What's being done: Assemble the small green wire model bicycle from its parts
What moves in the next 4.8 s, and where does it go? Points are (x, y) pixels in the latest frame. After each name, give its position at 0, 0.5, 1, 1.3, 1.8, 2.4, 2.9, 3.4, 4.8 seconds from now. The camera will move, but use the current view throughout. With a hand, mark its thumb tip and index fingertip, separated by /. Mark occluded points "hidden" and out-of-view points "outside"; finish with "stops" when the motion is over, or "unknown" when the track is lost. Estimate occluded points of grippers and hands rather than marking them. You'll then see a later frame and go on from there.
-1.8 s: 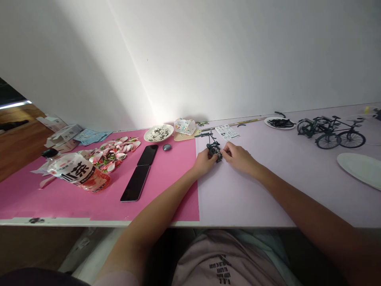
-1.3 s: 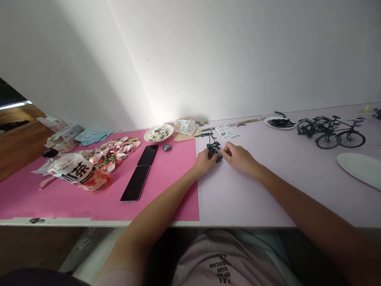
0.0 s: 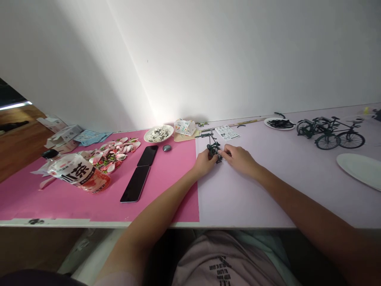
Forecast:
small black-handled screwdriver: (227, 153) (227, 152) (227, 152) (227, 151) (228, 152) (228, 152) (235, 144) (230, 140) (226, 147)
left hand: (216, 155)/(214, 157) (216, 155)/(213, 158) (216, 156)/(214, 157) (216, 156)/(214, 158) (216, 156)/(214, 158) (221, 157)/(216, 157) (221, 154)/(216, 154) (222, 153)/(216, 148) (220, 148)/(216, 151)
right hand: (220, 151)/(227, 157) (221, 151)/(227, 156) (221, 151)/(229, 157) (222, 151)/(229, 156) (223, 151)/(228, 155) (222, 149)/(229, 160) (228, 141)/(229, 149) (220, 148)/(232, 148) (218, 155)/(230, 154)

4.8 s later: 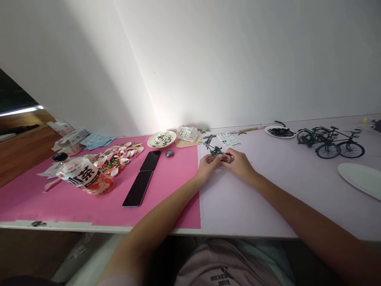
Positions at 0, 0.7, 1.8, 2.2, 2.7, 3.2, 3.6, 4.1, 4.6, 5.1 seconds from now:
small black-handled screwdriver: (227, 154) (235, 147) (231, 161) (230, 155) (234, 151) (231, 154) stops
left hand: (222, 155)/(218, 157) (221, 156)/(216, 156) (217, 157)/(212, 154) (215, 154)/(209, 152) (218, 155)/(210, 153) (222, 157)/(213, 154) (223, 159)/(214, 155) (224, 159)/(215, 155) (224, 160)/(215, 155) (226, 166)/(214, 155)
right hand: (219, 161)/(232, 161) (225, 152)/(236, 154) (227, 167)/(227, 168) (226, 157)/(229, 161) (226, 149)/(229, 157) (223, 152)/(228, 158) (223, 153)/(230, 160) (222, 154)/(228, 161) (224, 154)/(227, 159) (221, 155)/(224, 159)

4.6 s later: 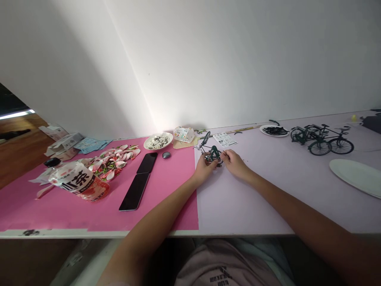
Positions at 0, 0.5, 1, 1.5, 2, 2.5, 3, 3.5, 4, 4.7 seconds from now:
small black-handled screwdriver: (226, 154) (226, 156) (233, 146) (229, 154) (229, 157) (241, 148) (248, 154) (243, 155) (245, 154) (240, 159)
right hand: (220, 154)/(224, 159) (218, 156)/(221, 159) (228, 145)/(229, 149) (220, 156)/(220, 157) (218, 158)/(219, 160) (234, 151)/(234, 152) (245, 161)/(245, 162) (239, 161)/(242, 163) (239, 160)/(240, 161) (238, 163)/(238, 165)

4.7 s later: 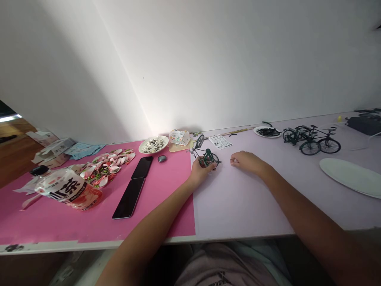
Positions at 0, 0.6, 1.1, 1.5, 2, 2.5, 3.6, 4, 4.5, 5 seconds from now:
small black-handled screwdriver: (235, 160) (227, 155) (224, 159) (225, 159) (228, 156) (228, 156) (222, 159) stops
left hand: (219, 163)/(208, 160) (218, 163)/(209, 160) (219, 163)/(209, 160) (219, 164)/(208, 160) (219, 164)/(208, 160) (219, 163)/(208, 160) (212, 161)/(204, 160) stops
right hand: (234, 165)/(234, 166) (219, 157)/(220, 159) (215, 161)/(216, 162) (214, 161)/(216, 163) (214, 160)/(216, 161) (214, 160)/(215, 160) (215, 158)/(214, 162) (214, 161)/(211, 162) (215, 161)/(214, 164) (216, 160)/(218, 162)

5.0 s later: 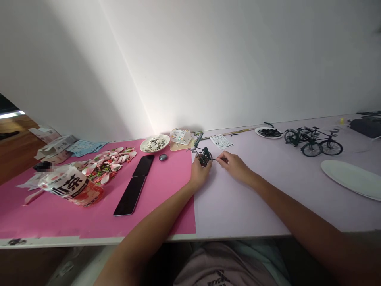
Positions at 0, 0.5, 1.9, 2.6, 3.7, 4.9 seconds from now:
small black-handled screwdriver: (221, 159) (220, 159) (214, 156) (214, 157) (213, 159) (234, 146)
right hand: (217, 160)/(219, 162) (218, 160)/(220, 160) (214, 160)/(217, 164) (213, 159)/(216, 166) (212, 160)/(213, 167) (229, 145)/(228, 151)

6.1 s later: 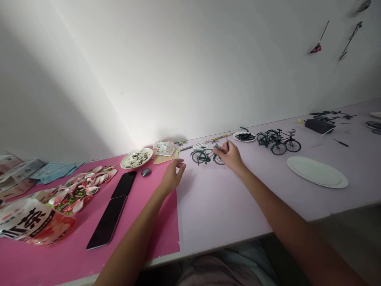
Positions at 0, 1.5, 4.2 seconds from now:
small green model bicycle: (208, 156) (260, 141) (248, 144)
small black-handled screwdriver: (227, 143) (263, 131) (228, 154)
left hand: (185, 165)/(184, 162) (124, 210)/(116, 210) (109, 204)/(101, 221)
right hand: (213, 149)/(226, 149) (252, 138)/(259, 138) (221, 160)/(228, 159)

